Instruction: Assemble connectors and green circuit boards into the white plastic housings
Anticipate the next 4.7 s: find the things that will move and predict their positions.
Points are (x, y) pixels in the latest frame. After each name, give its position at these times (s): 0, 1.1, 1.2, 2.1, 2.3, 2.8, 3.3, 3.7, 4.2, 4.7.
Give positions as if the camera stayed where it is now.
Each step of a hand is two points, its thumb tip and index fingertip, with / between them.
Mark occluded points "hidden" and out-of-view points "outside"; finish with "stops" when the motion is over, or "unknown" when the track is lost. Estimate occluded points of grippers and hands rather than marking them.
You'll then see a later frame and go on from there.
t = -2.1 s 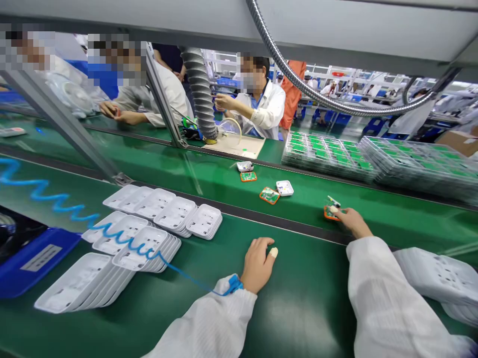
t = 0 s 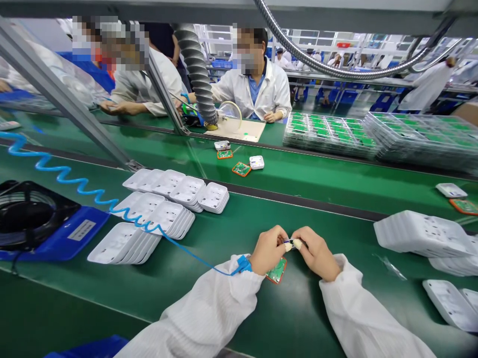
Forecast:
green circuit board with orange rim and wired connector: (276, 271) (269, 265) (268, 265) (290, 276) (289, 278) (298, 273) (293, 265) (306, 246) stops
white plastic housing: (214, 195) (214, 195) (214, 195) (271, 228) (278, 232) (282, 247) (278, 243) stops
left hand: (286, 246)/(287, 243) (270, 227)/(269, 220) (252, 212)/(251, 209) (262, 221)/(262, 220) (265, 226)/(268, 226) (280, 240)/(283, 230) (274, 233)/(278, 229) stops
right hand: (298, 240)/(293, 243) (293, 231)/(295, 230) (286, 233)/(294, 235) (287, 242)/(284, 240) (287, 242)/(282, 238) (293, 239)/(286, 236) (289, 235)/(287, 231) (283, 241)/(280, 242) stops

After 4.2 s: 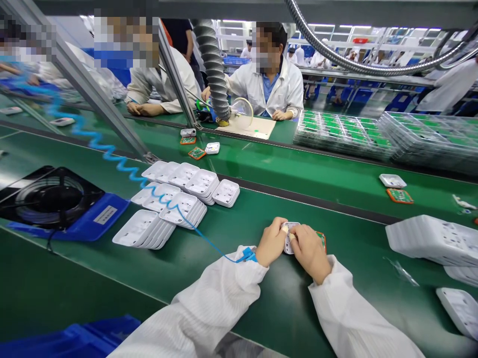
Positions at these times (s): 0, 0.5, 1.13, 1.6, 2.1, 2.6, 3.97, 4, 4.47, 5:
green circuit board with orange rim and wired connector: (320, 242) (318, 242) hidden hidden hidden (230, 145) stops
white plastic housing: (290, 238) (289, 237) (291, 236) (293, 244) (268, 190) (247, 144) stops
white plastic housing: (226, 192) (226, 192) (226, 192) (226, 192) (226, 192) (224, 191) (256, 202) stops
left hand: (285, 227)/(290, 224) (285, 227)/(289, 224) (281, 225)/(287, 218) (287, 230)/(298, 226) (276, 216)/(280, 210) (253, 204)/(250, 195) (295, 249)/(303, 239) stops

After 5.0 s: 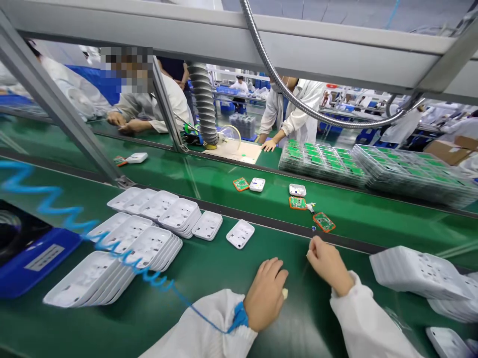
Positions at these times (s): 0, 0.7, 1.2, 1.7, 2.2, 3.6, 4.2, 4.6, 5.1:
green circuit board with orange rim and wired connector: (323, 222) (306, 216) (297, 262) (302, 268) (285, 339) (275, 307) (267, 302) (271, 327) (288, 303)
white plastic housing: (240, 234) (240, 234) (240, 234) (240, 234) (240, 234) (240, 234) (248, 232) (251, 236) (276, 270)
left hand: (282, 292)/(290, 278) (282, 291)/(288, 279) (280, 290)/(287, 279) (305, 287)/(300, 259) (284, 325)/(289, 310) (276, 287)/(278, 288) (252, 242)/(254, 231) (239, 234)/(243, 232) (270, 272)/(277, 254)
right hand: (314, 245)/(314, 246) (303, 219)/(312, 212) (306, 265)/(310, 267) (307, 234)/(302, 231) (319, 292)/(323, 297) (290, 284)/(285, 288) (294, 266)/(297, 268) (270, 282)/(268, 281) (287, 267)/(279, 261)

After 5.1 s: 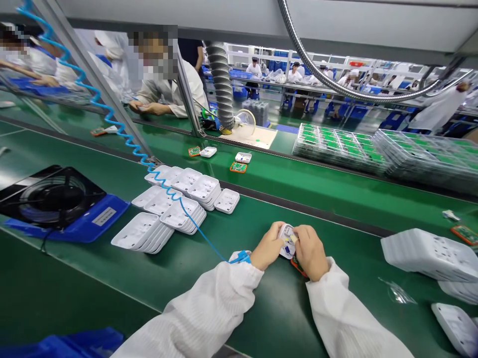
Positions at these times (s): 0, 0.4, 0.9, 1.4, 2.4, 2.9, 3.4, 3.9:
green circuit board with orange rim and wired connector: (298, 266) (303, 269) (311, 242) (312, 241) (300, 246) (304, 279) (303, 189) (303, 189)
white plastic housing: (288, 241) (288, 246) (286, 242) (286, 243) (286, 245) (286, 249) (313, 179) (313, 179)
white plastic housing: (227, 200) (227, 200) (227, 200) (227, 200) (227, 200) (227, 200) (226, 200) (246, 200)
left hand: (282, 241)/(289, 227) (284, 236)/(288, 231) (281, 231)/(283, 229) (280, 232)/(283, 231) (282, 234)/(289, 229) (282, 232)/(289, 229) (251, 212)/(248, 204) (260, 219)/(259, 209)
right hand: (298, 238)/(291, 233) (292, 238)/(290, 233) (288, 242)/(285, 245) (290, 242)/(285, 244) (290, 246)/(296, 240) (288, 250)/(288, 242) (301, 216)/(304, 206) (292, 234)/(289, 225)

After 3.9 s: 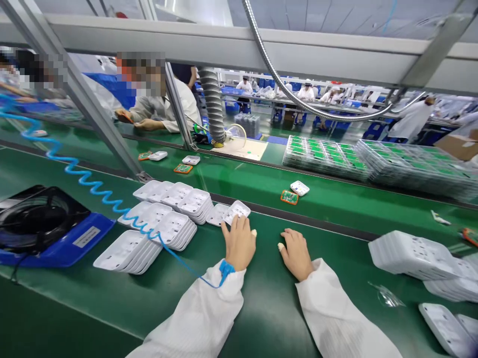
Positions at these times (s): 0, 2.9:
white plastic housing: (238, 212) (244, 221)
left hand: (251, 230)/(250, 220) (299, 251)/(308, 243)

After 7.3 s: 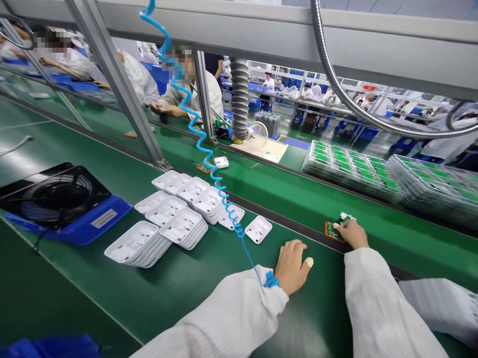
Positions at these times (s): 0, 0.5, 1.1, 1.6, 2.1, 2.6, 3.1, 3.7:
green circuit board with orange rim and wired connector: (334, 231) (323, 257) (306, 298) (306, 307) (305, 299) (308, 303) (308, 304) (300, 290)
left hand: (308, 261)/(309, 249) (302, 251)/(304, 247) (297, 255)/(299, 255) (314, 279)/(316, 273) (312, 276)/(316, 273) (318, 274)/(321, 281) (319, 275)/(321, 284) (305, 258)/(307, 264)

